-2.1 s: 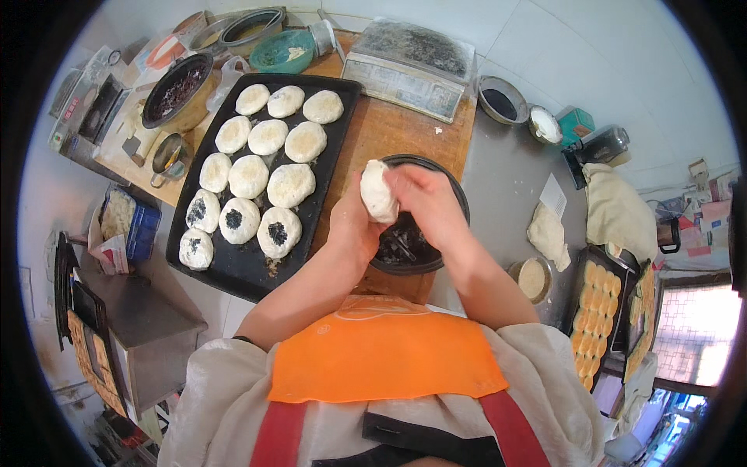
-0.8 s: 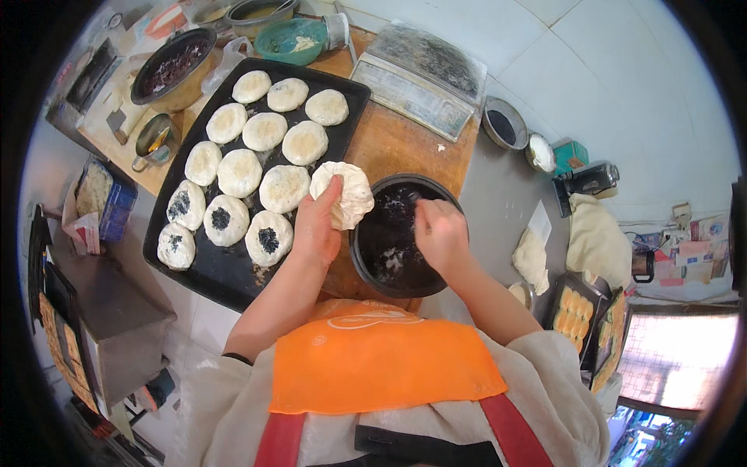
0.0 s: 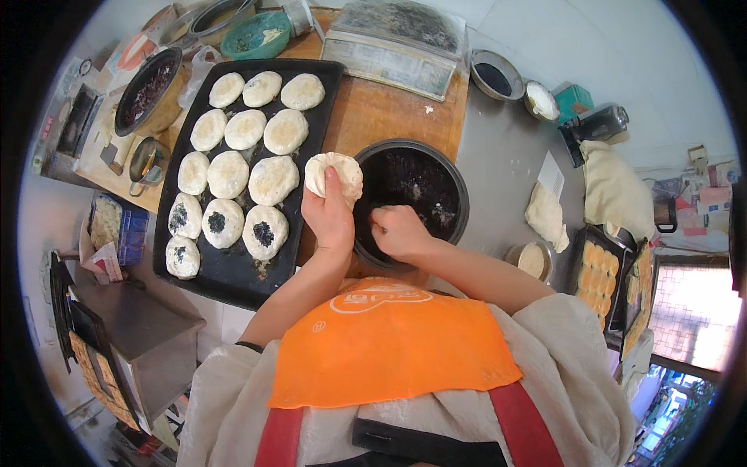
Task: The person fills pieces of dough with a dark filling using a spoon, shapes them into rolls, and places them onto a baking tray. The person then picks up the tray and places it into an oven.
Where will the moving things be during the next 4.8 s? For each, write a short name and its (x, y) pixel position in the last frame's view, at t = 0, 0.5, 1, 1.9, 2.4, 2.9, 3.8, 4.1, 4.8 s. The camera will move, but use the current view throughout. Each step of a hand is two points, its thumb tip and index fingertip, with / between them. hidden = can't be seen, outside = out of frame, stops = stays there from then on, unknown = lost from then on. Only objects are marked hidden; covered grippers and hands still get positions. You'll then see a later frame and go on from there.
filled dough bun: (334, 179) (364, 205) (391, 213) (378, 216) (387, 204) (390, 203) (423, 134) (484, 63) (427, 120)
metal spoon: (375, 226) (428, 209) (414, 208) hidden hidden hidden hidden hidden hidden
left hand: (329, 169)/(333, 162) (342, 181)/(362, 179) (356, 182)/(395, 181) (378, 199)/(392, 192) (365, 175)/(396, 181) (381, 190)/(389, 174) (379, 109)/(412, 118) (362, 121)/(351, 115) (367, 128)/(402, 127)
right hand: (377, 225)/(376, 224) (429, 210)/(424, 203) (428, 198)/(421, 199) (405, 212)/(401, 190) (406, 217)/(401, 195) (403, 214)/(404, 201) (429, 151)/(438, 114) (480, 71)/(483, 56) (449, 131)/(441, 97)

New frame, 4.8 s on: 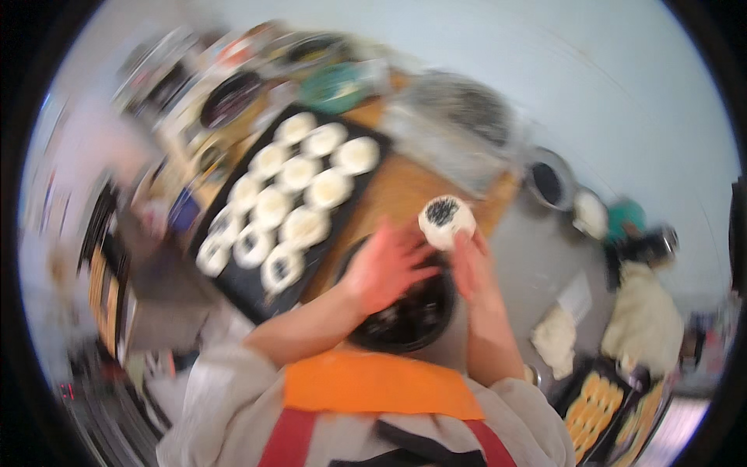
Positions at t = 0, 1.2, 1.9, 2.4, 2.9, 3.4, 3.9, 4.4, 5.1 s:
filled dough bun: (446, 222) (252, 275) (241, 276) stops
filled dough bun: hidden hidden hidden hidden hidden (530, 301) (505, 284) (395, 279) (390, 276)
white plastic dough scraper: (574, 294) (574, 294) (574, 294) (576, 285) (573, 343) (550, 302) (557, 274) stops
large lump of raw dough: (556, 340) (556, 340) (556, 340) (556, 340) (549, 324) (558, 342) stops
left hand: (378, 218)/(419, 223) (211, 264)/(212, 258) (239, 240)/(243, 225) (510, 331)/(528, 307) (532, 338)/(555, 303) (527, 314)/(531, 291) (503, 282)/(501, 253) (380, 230)/(393, 239) (373, 231)/(387, 247)
right hand: (457, 239)/(469, 200) (247, 293)/(237, 272) (550, 335)/(566, 332) (578, 286)/(579, 289) (574, 352)/(574, 352) (553, 309)/(555, 308) (533, 257)/(516, 269) (423, 248)/(413, 260) (409, 242)/(408, 247)

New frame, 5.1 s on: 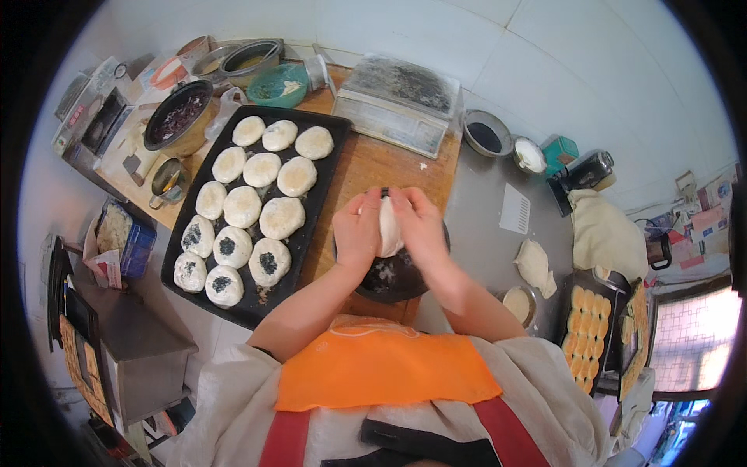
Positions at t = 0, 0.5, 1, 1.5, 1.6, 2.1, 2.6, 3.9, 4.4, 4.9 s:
filled dough bun: (389, 226) (323, 198) (353, 211) (356, 214) (358, 214) (348, 217) (383, 247) (343, 222) (363, 238) (376, 247)
metal spoon: (403, 259) (403, 259) (392, 248) (402, 253) (405, 254) (416, 260) (422, 237) hidden (416, 239) (417, 245)
left hand: (367, 188)/(378, 203) (316, 197)/(323, 188) (353, 202)/(356, 196) (361, 215)/(360, 205) (361, 214)/(361, 206) (339, 203)/(349, 202) (358, 218)/(391, 222) (321, 207)/(340, 199) (344, 215)/(367, 211) (367, 232)/(380, 219)
right hand: (401, 190)/(397, 199) (419, 269)/(427, 241) (393, 247)/(397, 248) (391, 265)/(395, 266) (381, 274)/(384, 276) (404, 262)/(400, 260) (430, 239)/(423, 231) (382, 290)/(381, 287) (416, 245)/(410, 234) (423, 240)/(414, 239)

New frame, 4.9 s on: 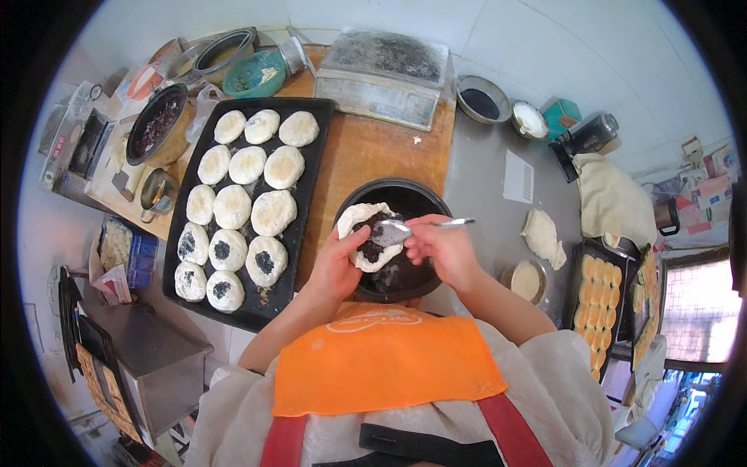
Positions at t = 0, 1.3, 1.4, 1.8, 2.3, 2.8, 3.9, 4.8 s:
filled dough bun: (370, 236) (381, 227) (382, 213) (395, 211) (408, 161) (472, 107) (269, 300) (268, 294)
metal spoon: (414, 229) hidden hidden hidden (384, 239) (384, 239) hidden hidden
left hand: (359, 221)/(372, 204) (369, 206)/(383, 195) (369, 207)/(377, 190) (387, 191)/(392, 179) (385, 143)/(408, 150) (340, 195)/(312, 186) (244, 319)/(240, 316) (254, 284)/(258, 292)
right hand: (420, 223)/(411, 222) (400, 221)/(392, 197) (400, 217)/(396, 201) (407, 208)/(412, 198) (427, 173)/(431, 146) (479, 109)/(472, 98) (264, 299)/(257, 281) (271, 316)/(273, 312)

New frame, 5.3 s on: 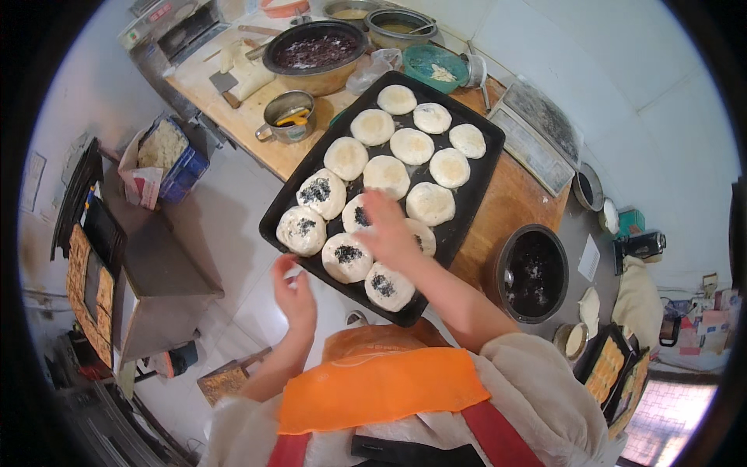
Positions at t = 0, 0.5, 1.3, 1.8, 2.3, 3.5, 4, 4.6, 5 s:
filled dough bun: (347, 257) (347, 257) (345, 252) (403, 245) (385, 209) (290, 188) (301, 180) (255, 133) (249, 199)
filled dough bun: (389, 286) (389, 286) (394, 269) (439, 222) (383, 173) (266, 162) (292, 146) (285, 104) (225, 155)
black baking tray of buns: (384, 193) (388, 191) (374, 183) (356, 170) (296, 188) (241, 250) (229, 203) (193, 97) (144, 249)
left hand: (312, 272)/(303, 259) (358, 295)/(355, 277) (366, 279)/(350, 263) (450, 252)/(427, 250) (409, 234)/(389, 240) (320, 183)/(318, 183) (319, 177)/(307, 186) (268, 130)/(255, 148) (280, 201)/(265, 215)
right hand: (364, 236)/(371, 205) (388, 195)/(406, 165) (414, 184)/(411, 192) (378, 120)/(367, 125) (255, 142)/(247, 149) (141, 252)/(134, 261) (208, 169)/(208, 175) (217, 57)/(211, 72) (181, 132)/(142, 143)

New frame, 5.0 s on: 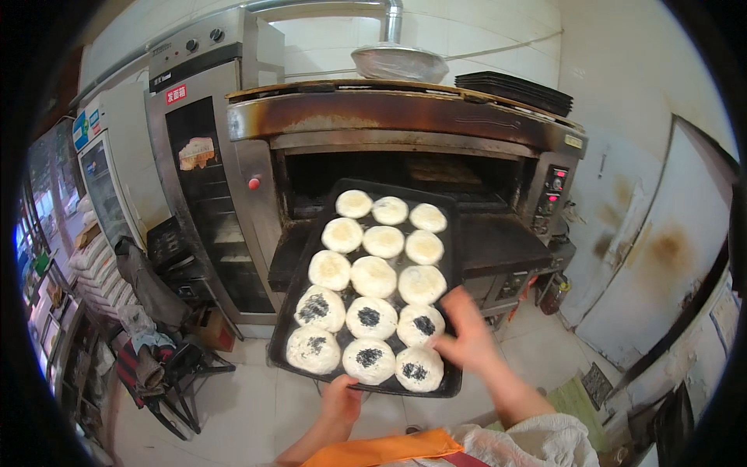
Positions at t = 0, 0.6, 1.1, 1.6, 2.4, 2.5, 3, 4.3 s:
filled dough bun: (369, 361) (356, 186) hidden hidden hidden hidden hidden hidden
filled dough bun: (419, 369) (384, 186) hidden hidden hidden hidden hidden hidden
black baking tray of buns: (372, 284) (354, 177) hidden hidden hidden hidden hidden hidden
left hand: (359, 379)/(362, 367) (304, 214)/(313, 220) outside outside unknown
right hand: (439, 338)/(452, 306) (363, 236)/(361, 221) (391, 302)/(386, 302) (228, 418)/(228, 418) unknown

